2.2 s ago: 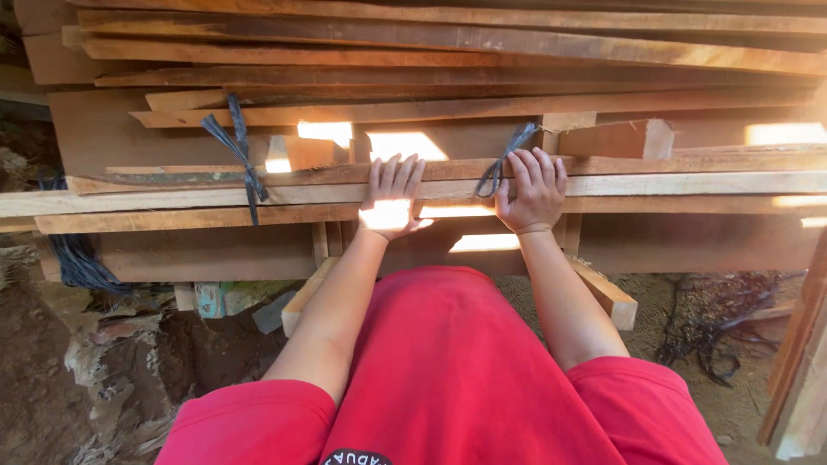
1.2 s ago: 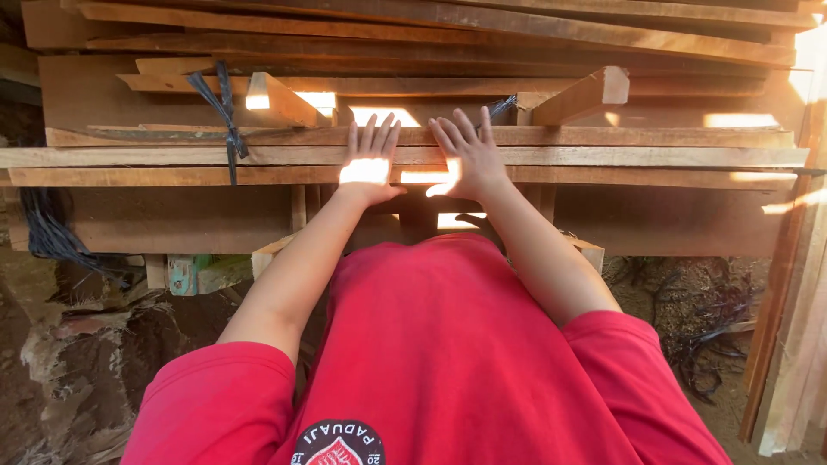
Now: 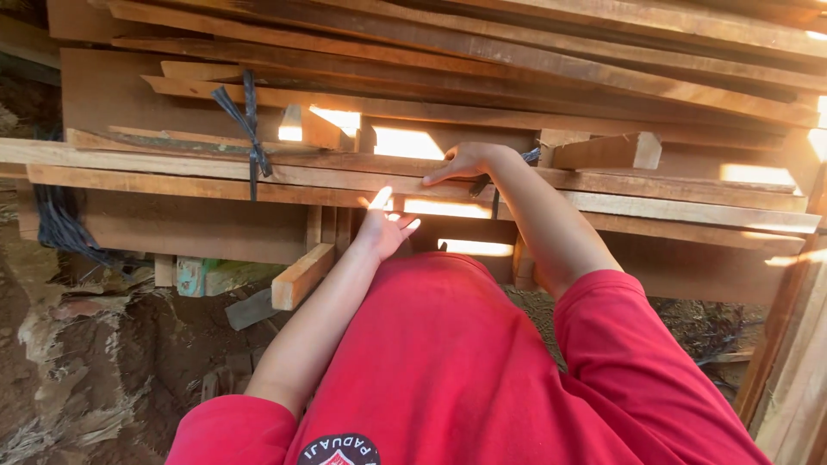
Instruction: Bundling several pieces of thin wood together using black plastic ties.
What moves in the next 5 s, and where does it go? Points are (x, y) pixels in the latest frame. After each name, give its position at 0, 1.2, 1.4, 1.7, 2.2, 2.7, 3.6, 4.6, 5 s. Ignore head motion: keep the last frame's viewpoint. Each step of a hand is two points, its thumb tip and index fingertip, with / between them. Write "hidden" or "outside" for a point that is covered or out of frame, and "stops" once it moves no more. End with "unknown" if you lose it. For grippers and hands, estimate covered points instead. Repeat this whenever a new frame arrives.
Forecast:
bundle of thin wooden slats with black ties: (420, 185) (425, 214) (426, 219) (420, 217) (418, 217) (415, 217) (421, 218) (418, 221) (426, 226)
left hand: (369, 188)/(387, 191) (380, 217)/(389, 221) (392, 222)/(394, 219) (391, 224)/(396, 217) (388, 226)/(395, 219) (383, 220)/(390, 214) (349, 212)/(366, 212) (354, 213)/(374, 213) (373, 221)/(390, 220)
right hand: (423, 185)/(448, 170) (416, 234)/(442, 195) (419, 244)/(440, 203) (421, 246)/(441, 207) (418, 247)/(439, 208) (419, 246)/(438, 206) (424, 247)/(441, 211) (439, 248)/(448, 214) (449, 254)/(461, 218)

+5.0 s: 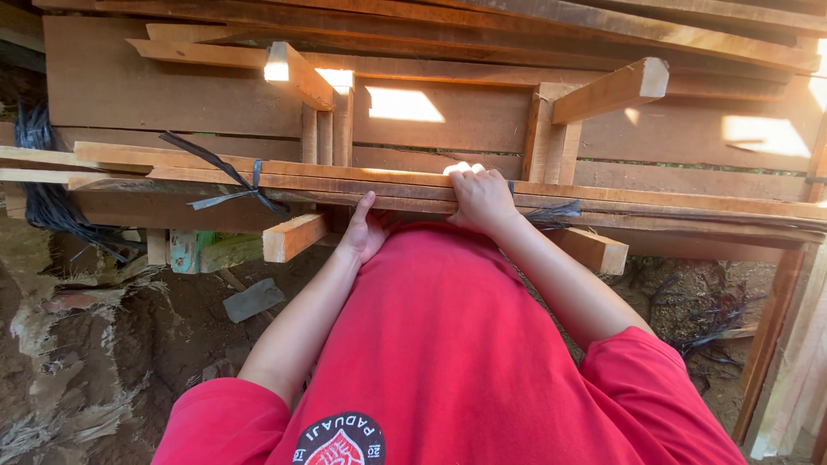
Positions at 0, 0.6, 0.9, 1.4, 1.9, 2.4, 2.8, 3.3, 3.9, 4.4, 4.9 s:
bundle of thin wooden slats with black ties: (424, 192) (423, 191) (417, 188) (415, 186) (418, 190) (416, 185) (415, 185) (416, 182) (421, 166) (423, 136) (416, 132)
left hand: (370, 187)/(387, 190) (370, 186)/(385, 188) (363, 183)/(382, 184) (365, 181)/(382, 183) (375, 157)/(405, 185) (372, 148)/(405, 176) (396, 164)/(404, 197) (382, 172)/(388, 198) (369, 160)/(374, 187) (376, 139)/(389, 148) (333, 122)/(350, 145)
right hand: (449, 220)/(459, 183) (443, 221)/(452, 179) (440, 218)/(451, 178) (424, 214)/(448, 174) (411, 167)/(428, 168) (414, 160)/(430, 173) (409, 186)/(440, 184) (425, 207)/(441, 165) (445, 196)/(459, 153) (451, 143)/(460, 128) (458, 167)/(443, 105)

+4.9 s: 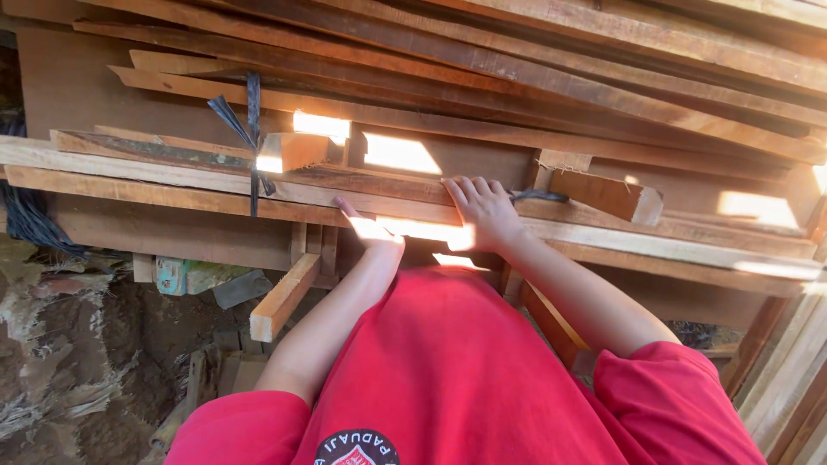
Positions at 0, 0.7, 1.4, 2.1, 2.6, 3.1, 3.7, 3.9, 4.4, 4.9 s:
bundle of thin wooden slats with black ties: (416, 207) (410, 211) (408, 203) (407, 208) (413, 206) (408, 209) (409, 205) (407, 206) (402, 208) (397, 205)
left hand: (330, 200)/(347, 207) (332, 194)/(360, 206) (382, 196)/(385, 202) (312, 189)/(326, 207) (307, 193)/(333, 197) (301, 197)/(332, 202) (304, 200)/(330, 203) (302, 189)/(328, 195) (296, 172)/(332, 186) (310, 184)/(333, 189)
right hand: (456, 243)/(447, 180) (425, 220)/(458, 188) (436, 208)/(461, 182) (458, 214)/(483, 195) (462, 208)/(479, 195) (452, 214)/(473, 198) (466, 244)/(455, 176) (458, 244)/(454, 173) (453, 239)/(452, 179) (442, 240)/(458, 206)

